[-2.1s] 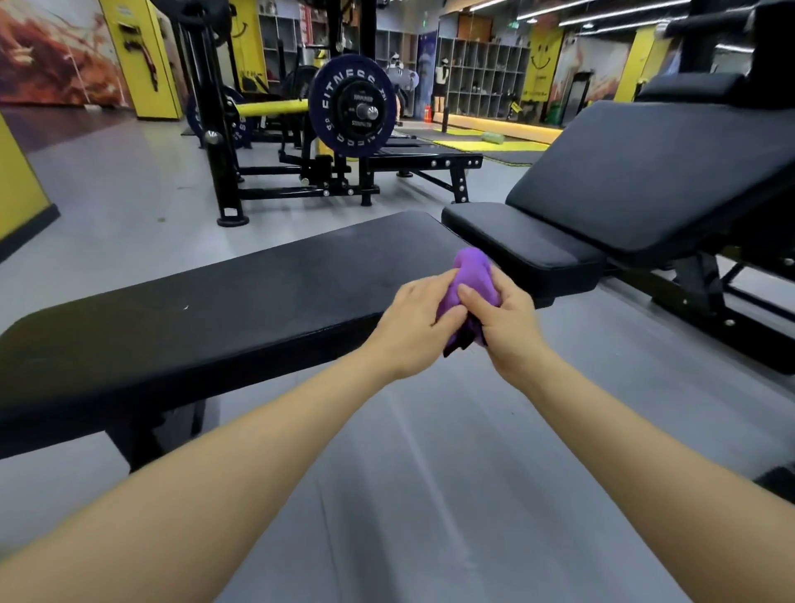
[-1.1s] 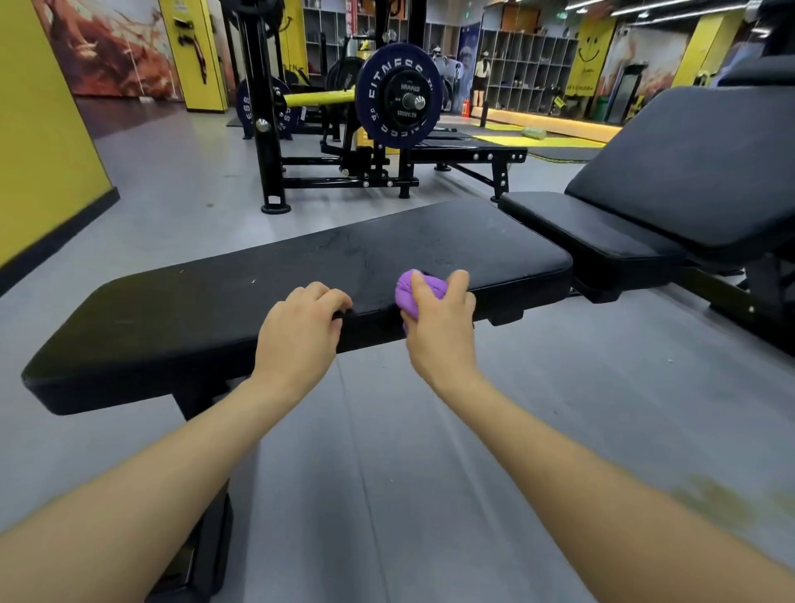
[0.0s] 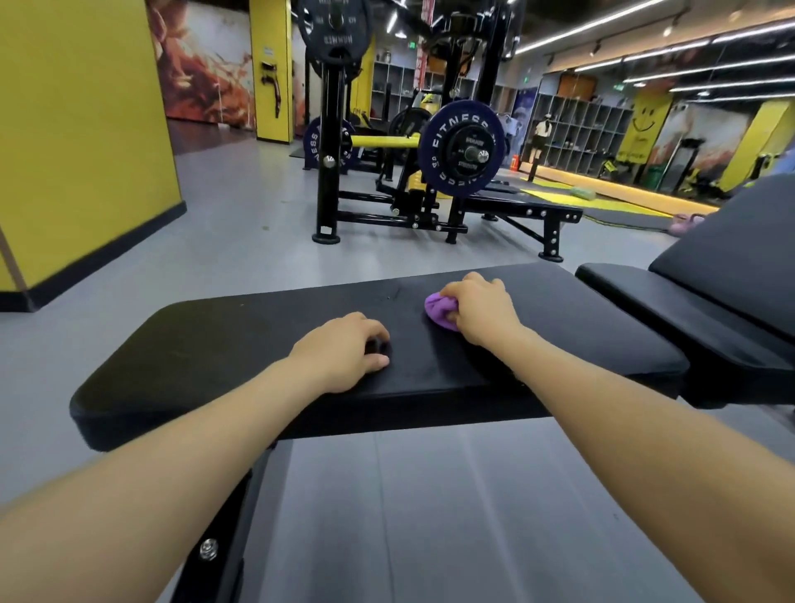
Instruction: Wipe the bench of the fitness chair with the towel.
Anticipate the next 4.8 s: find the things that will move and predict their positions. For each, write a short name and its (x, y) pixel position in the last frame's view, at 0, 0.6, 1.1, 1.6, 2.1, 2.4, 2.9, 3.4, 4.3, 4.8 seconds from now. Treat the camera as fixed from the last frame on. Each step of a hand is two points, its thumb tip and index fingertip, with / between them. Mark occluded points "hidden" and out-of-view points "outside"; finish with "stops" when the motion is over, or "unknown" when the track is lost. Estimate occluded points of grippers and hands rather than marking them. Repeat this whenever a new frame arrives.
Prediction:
purple towel: (445, 311) (439, 314) (454, 319) (413, 306) (399, 292) (444, 275) (399, 276) (385, 281) (423, 286) (401, 289)
left hand: (388, 356)/(388, 340) (390, 353)/(390, 337) (389, 349)/(389, 338) (357, 325)/(358, 313) (357, 324)/(358, 311) (355, 323)/(360, 312) (357, 324)/(360, 312) (356, 323)/(360, 312) (322, 340)/(327, 328) (323, 340)/(327, 328)
right hand: (452, 310)/(443, 300) (449, 317)/(429, 300) (465, 319)/(445, 295) (425, 305)/(406, 287) (409, 291)/(394, 281) (457, 278)/(446, 278) (409, 276)/(397, 275) (397, 283)/(375, 280) (439, 288)/(421, 283) (413, 292)/(392, 287)

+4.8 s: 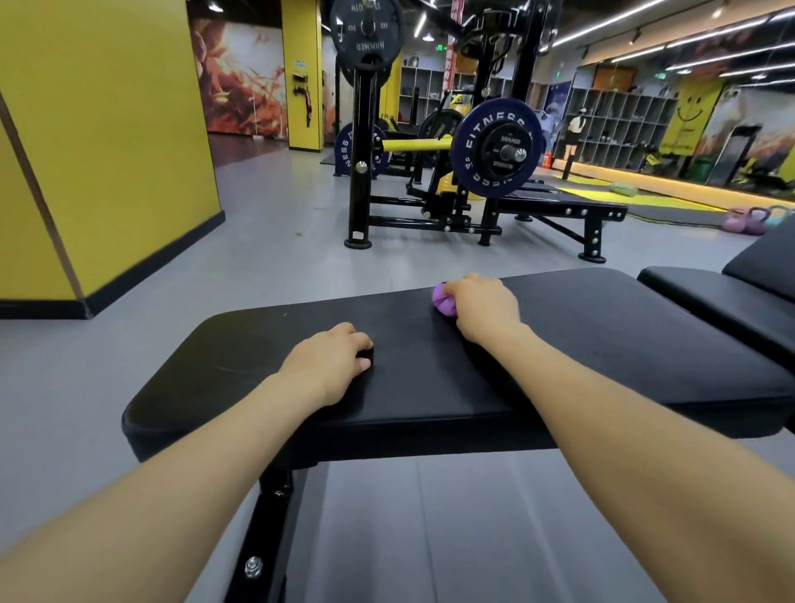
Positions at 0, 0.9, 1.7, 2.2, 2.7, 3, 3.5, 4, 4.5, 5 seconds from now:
purple towel: (447, 298) (453, 305) (442, 351) (432, 386) (493, 375) (389, 400) (365, 403) (332, 404) (363, 328) (367, 311)
left hand: (367, 353)/(371, 340) (368, 353)/(370, 339) (367, 354)/(370, 339) (366, 353)/(369, 338) (365, 378)/(372, 365) (361, 386)/(362, 372) (332, 388)/(340, 374) (305, 396)/(310, 383) (301, 397)/(308, 383) (315, 378)/(313, 360)
right hand: (461, 301)/(437, 296) (475, 309)/(442, 298) (443, 355)/(424, 329) (448, 387)/(413, 362) (506, 387)/(471, 362) (407, 408)/(372, 380) (388, 412)/(354, 394) (352, 407)/(314, 384) (381, 330)/(353, 316) (387, 313)/(366, 310)

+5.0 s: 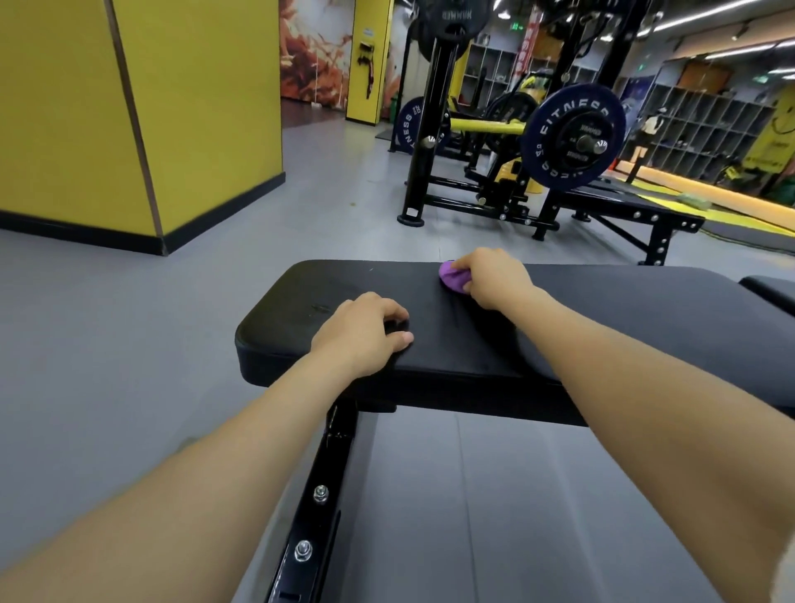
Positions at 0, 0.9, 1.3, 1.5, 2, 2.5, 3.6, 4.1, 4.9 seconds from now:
purple towel: (457, 276) (450, 291) (540, 268) (471, 264) (453, 259) (458, 259) (415, 268) (402, 269) (405, 300)
left hand: (413, 328)/(408, 313) (416, 332)/(411, 318) (383, 308)/(384, 306) (370, 316)/(364, 299) stops
right hand: (479, 280)/(454, 275) (475, 297)/(442, 283) (546, 272)/(535, 270) (473, 265)/(464, 265) (461, 261)/(451, 259) (471, 260)/(460, 259) (439, 274)/(414, 270) (422, 273)/(399, 270) (429, 301)/(394, 280)

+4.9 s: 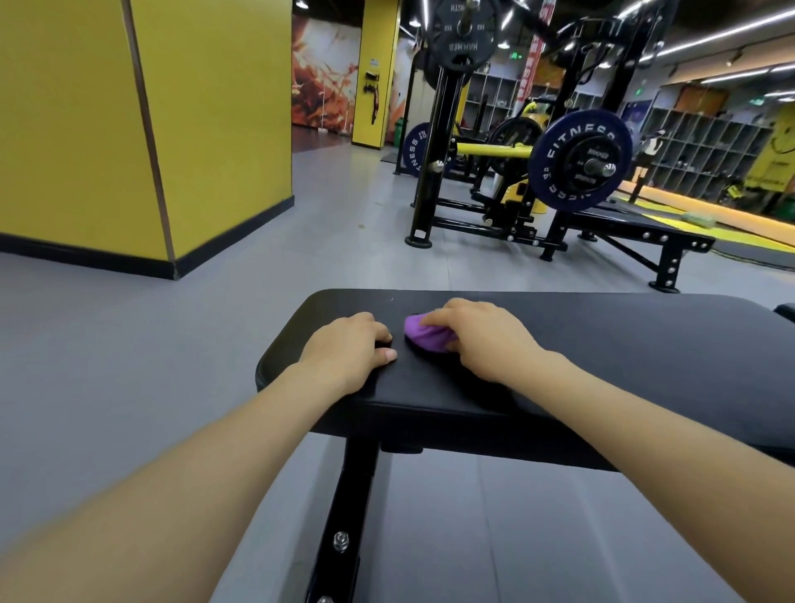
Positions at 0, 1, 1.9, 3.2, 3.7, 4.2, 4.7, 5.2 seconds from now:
purple towel: (430, 332) (475, 391) (439, 395) (412, 321) (408, 313) (476, 300) (440, 290) (399, 286)
left hand: (395, 344)/(389, 334) (372, 365)/(378, 358) (371, 369)/(373, 368) (354, 313)/(359, 305) (357, 320)/(362, 305) stops
right hand: (455, 332)/(418, 310) (497, 399)/(453, 370) (466, 397)/(421, 383) (430, 329)/(402, 310) (423, 310)/(401, 301) (490, 305)/(467, 293) (456, 293)/(432, 283) (420, 285)/(393, 276)

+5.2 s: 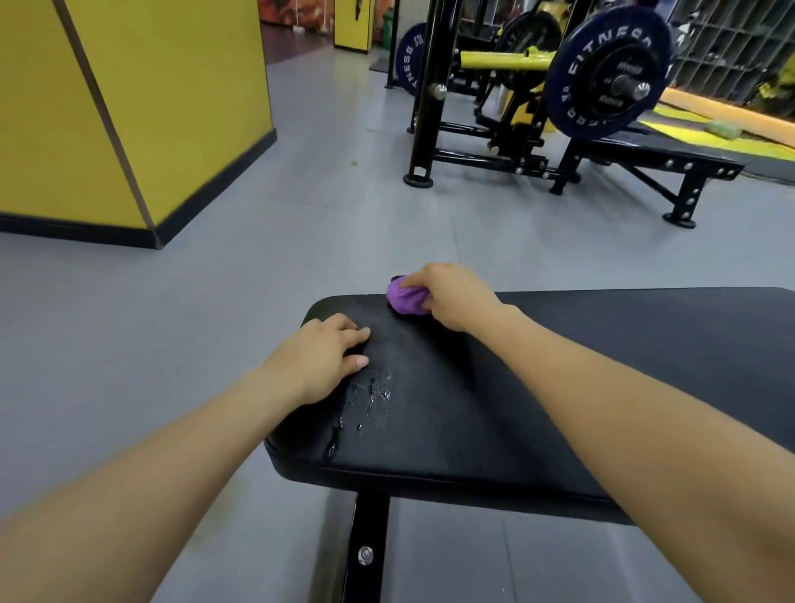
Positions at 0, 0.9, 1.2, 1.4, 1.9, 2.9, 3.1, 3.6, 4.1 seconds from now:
purple towel: (410, 296) (373, 300) (448, 292) (398, 298) (356, 302) (323, 326) (317, 299) (334, 315) (381, 302)
left hand: (367, 351)/(370, 321) (366, 353)/(369, 324) (364, 353)/(367, 323) (365, 354)/(366, 325) (314, 376)/(326, 363) (314, 378)/(326, 367) (314, 377)/(324, 367) (314, 377)/(325, 371) (304, 378)/(318, 377)
right hand: (434, 296)/(403, 282) (392, 299)/(366, 291) (467, 295)/(440, 279) (414, 302)/(391, 297) (377, 301)/(347, 300) (347, 318)/(308, 309) (339, 294)/(309, 289) (357, 311)/(328, 302) (402, 304)/(377, 290)

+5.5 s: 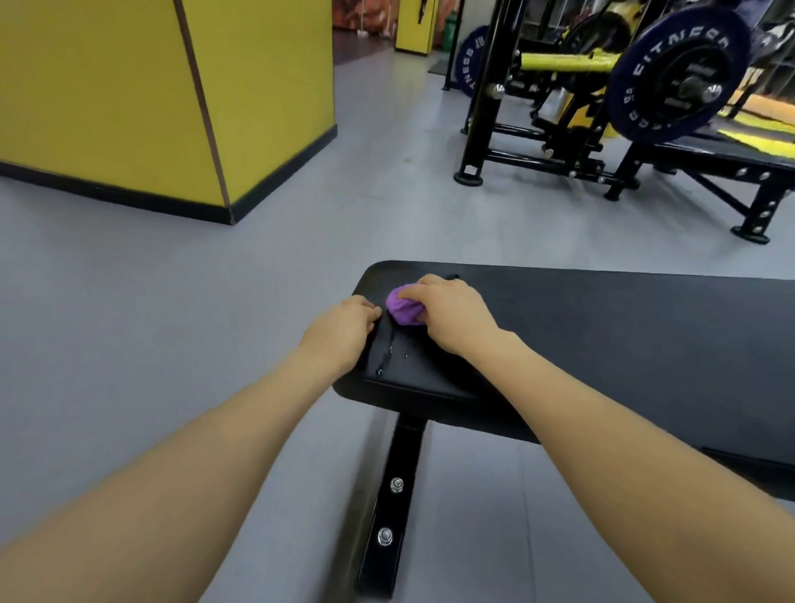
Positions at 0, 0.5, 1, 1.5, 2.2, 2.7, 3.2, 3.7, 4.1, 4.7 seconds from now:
purple towel: (407, 305) (459, 371) (404, 342) (385, 364) (390, 376) (384, 318) (378, 305) (369, 274) (321, 325) (449, 390)
left hand: (370, 320)/(376, 314) (359, 341)/(370, 334) (346, 348)/(347, 331) (346, 351)/(349, 337) (336, 355)/(348, 340) (335, 353)/(350, 339) (337, 351)/(351, 337) (338, 351)/(351, 335) (329, 364)/(343, 347) (336, 385)/(350, 357)
right hand: (427, 306)/(397, 288) (475, 370)/(439, 361) (424, 345)/(390, 325) (404, 363)/(371, 350) (410, 381)/(376, 364) (402, 317)/(372, 298) (392, 308)/(370, 294) (395, 278)/(381, 280) (334, 325)/(310, 323) (484, 420)/(442, 425)

